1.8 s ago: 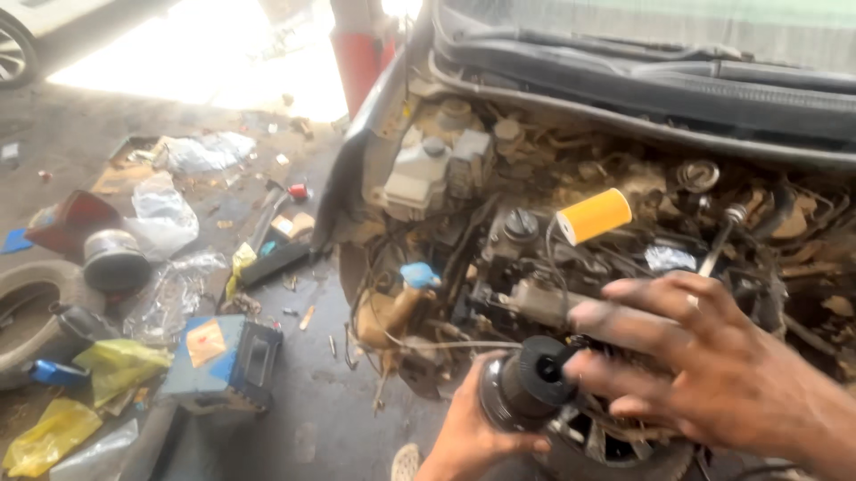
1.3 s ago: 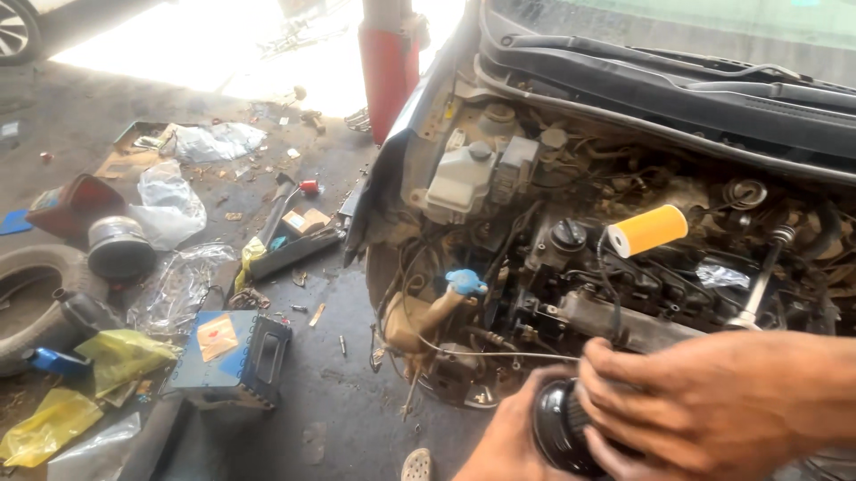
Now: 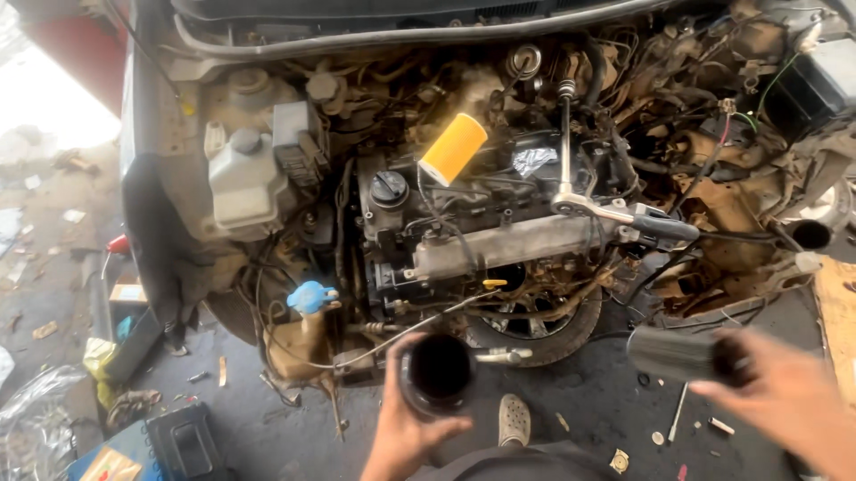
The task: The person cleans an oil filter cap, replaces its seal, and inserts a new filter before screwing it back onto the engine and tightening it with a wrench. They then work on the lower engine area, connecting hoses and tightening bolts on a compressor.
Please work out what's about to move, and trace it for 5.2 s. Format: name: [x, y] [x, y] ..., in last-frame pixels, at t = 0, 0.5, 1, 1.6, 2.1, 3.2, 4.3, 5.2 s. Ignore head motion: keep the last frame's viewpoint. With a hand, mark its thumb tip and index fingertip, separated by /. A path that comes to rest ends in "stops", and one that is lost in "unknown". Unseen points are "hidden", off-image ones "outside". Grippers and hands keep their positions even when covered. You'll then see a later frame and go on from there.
black oil filter cap with stem: [436, 374] [307, 363] [317, 446] [395, 383] [406, 345] [484, 291] [482, 311] [498, 329]
small thin metal blade: [563, 421] [563, 421] [563, 421] [562, 411] hidden hidden [543, 285] hidden
left hand: [480, 430]/[425, 333] [361, 399]/[301, 335] [386, 418]/[316, 373] [440, 415]/[388, 356] [459, 379]/[395, 301] [530, 345]/[462, 246] [511, 346]/[486, 294] [523, 365]/[501, 309]

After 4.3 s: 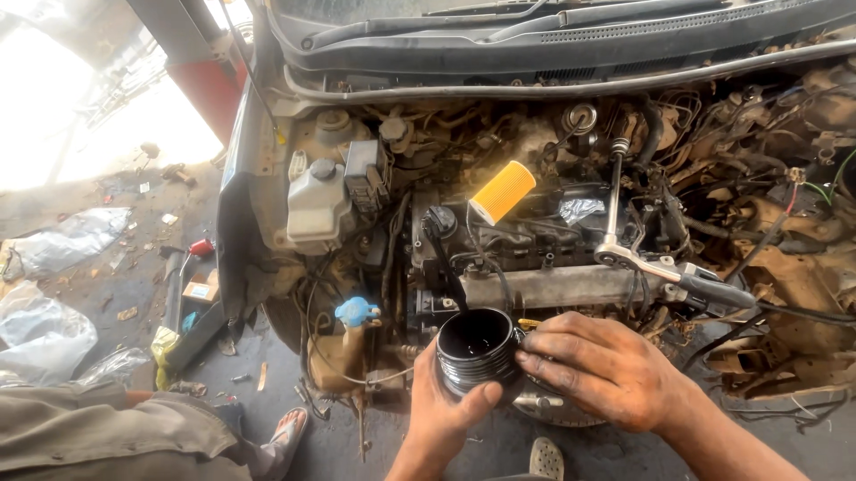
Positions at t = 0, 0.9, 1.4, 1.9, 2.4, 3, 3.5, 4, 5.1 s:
black oil filter cap with stem: [477, 353] [490, 371] [491, 370] [488, 366] [498, 388] [504, 385] [495, 378] [488, 368] [440, 353]
small thin metal blade: [520, 335] hidden hidden hidden hidden hidden hidden [539, 337] hidden
left hand: [496, 389]/[487, 337] [503, 408]/[499, 354] [503, 408]/[499, 351] [505, 411]/[499, 348] [524, 438]/[491, 342] [529, 432]/[502, 339] [520, 429]/[502, 337] [500, 419]/[498, 347] [463, 393]/[418, 311]
right hand: [536, 372]/[523, 352] [542, 387]/[540, 368] [545, 385]/[542, 362] [543, 378]/[542, 361] [543, 445]/[516, 319] [536, 444]/[521, 321] [540, 439]/[527, 317] [542, 358]/[543, 348] [855, 234]/[842, 239]

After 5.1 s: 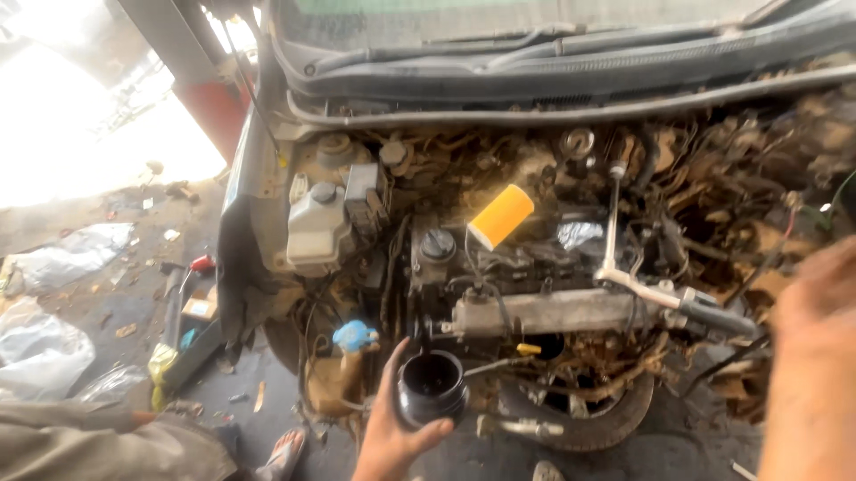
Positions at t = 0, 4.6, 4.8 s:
black oil filter cap with stem: [431, 387] [494, 470] [475, 400]
left hand: [453, 430]/[409, 344] outside/[497, 437] outside/[528, 387]
right hand: [840, 267]/[827, 272] outside outside

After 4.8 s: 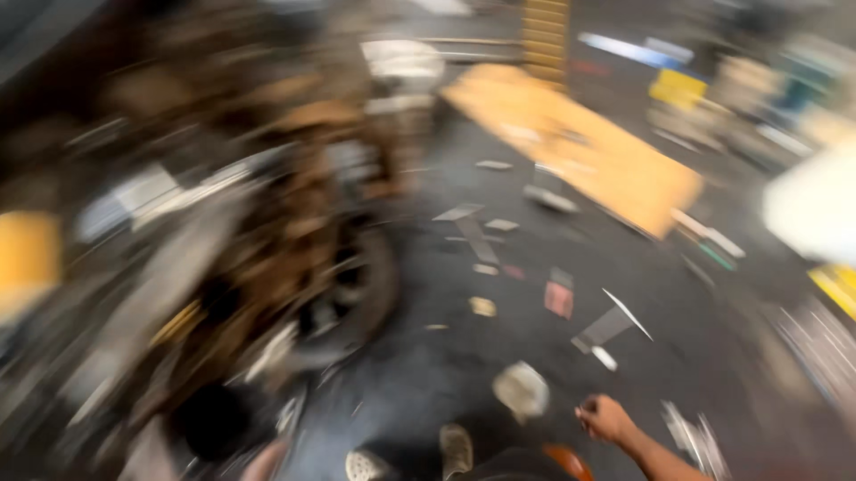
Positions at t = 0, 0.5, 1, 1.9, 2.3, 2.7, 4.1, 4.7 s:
black oil filter cap with stem: [221, 425] [359, 231] [336, 276] [154, 428] [228, 471] outside [4, 364] outside
dark cloth rag: hidden hidden hidden [403, 277] outside [107, 387] [54, 355] [43, 341]
left hand: [340, 411]/[249, 356] [389, 273]/[346, 194] [366, 326]/[302, 221] outside/[60, 443] outside/[156, 393] outside/[38, 413] [70, 377]/outside [66, 380]/outside
right hand: [577, 415]/[583, 426] outside unknown

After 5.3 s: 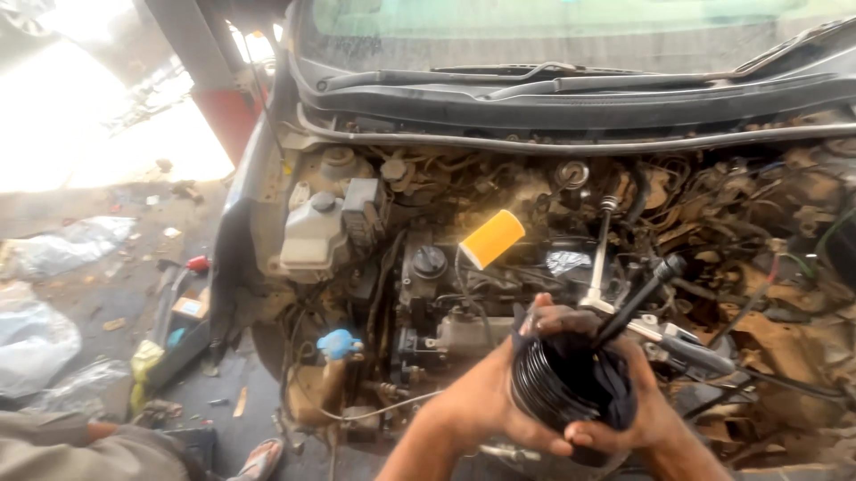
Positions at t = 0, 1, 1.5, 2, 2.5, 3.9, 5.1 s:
black oil filter cap with stem: [562, 381] [518, 397] [495, 366] [469, 348] [491, 365] [372, 401] [525, 288]
dark cloth rag: [609, 394] [625, 423] [602, 418] [512, 382] [575, 409] [736, 387] [628, 284]
small clear plastic seal bag: [568, 262] [568, 262] [568, 262] [568, 262] [568, 262] [568, 262] [651, 282]
left hand: [573, 437]/[513, 284] [547, 475]/[462, 304] [527, 406]/[442, 312] [489, 370]/[423, 297] [536, 385]/[423, 280] [408, 451]/[368, 351] [552, 309]/[492, 275]
right hand: [561, 415]/[550, 317] [690, 342]/[650, 344] [613, 358]/[628, 337] [490, 387]/[499, 349] [574, 384]/[586, 343] [765, 306]/[747, 332] [676, 278]/[672, 269]

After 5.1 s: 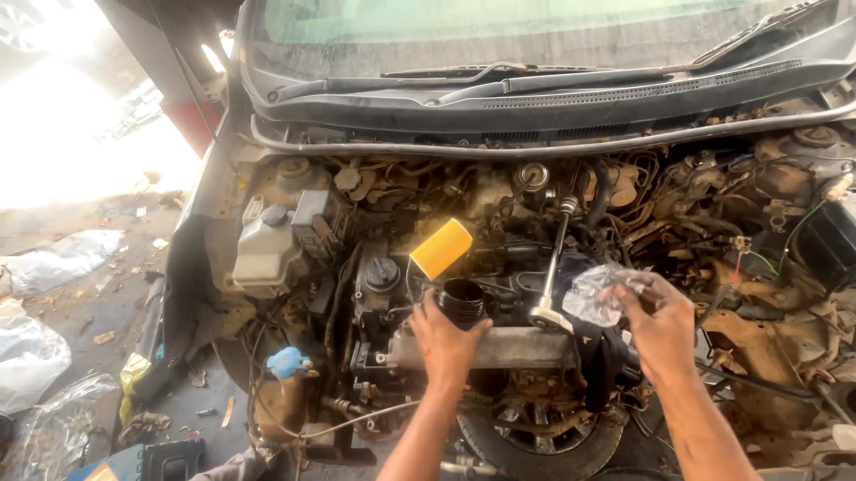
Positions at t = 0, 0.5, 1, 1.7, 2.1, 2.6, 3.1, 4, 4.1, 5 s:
black oil filter cap with stem: [461, 303] [441, 299] stops
small clear plastic seal bag: [597, 294] [548, 321] [458, 359] [387, 409] [425, 390] [405, 417] [388, 412] [374, 427] [373, 425] [357, 421]
right hand: [618, 292]/[615, 282] [574, 309]/[574, 303] [502, 338]/[504, 336] [435, 372]/[436, 362] [458, 369]/[460, 376] [430, 389]/[436, 381] [423, 398]/[418, 384] [395, 387]/[389, 387] [398, 387]/[390, 387] [368, 397]/[365, 411]

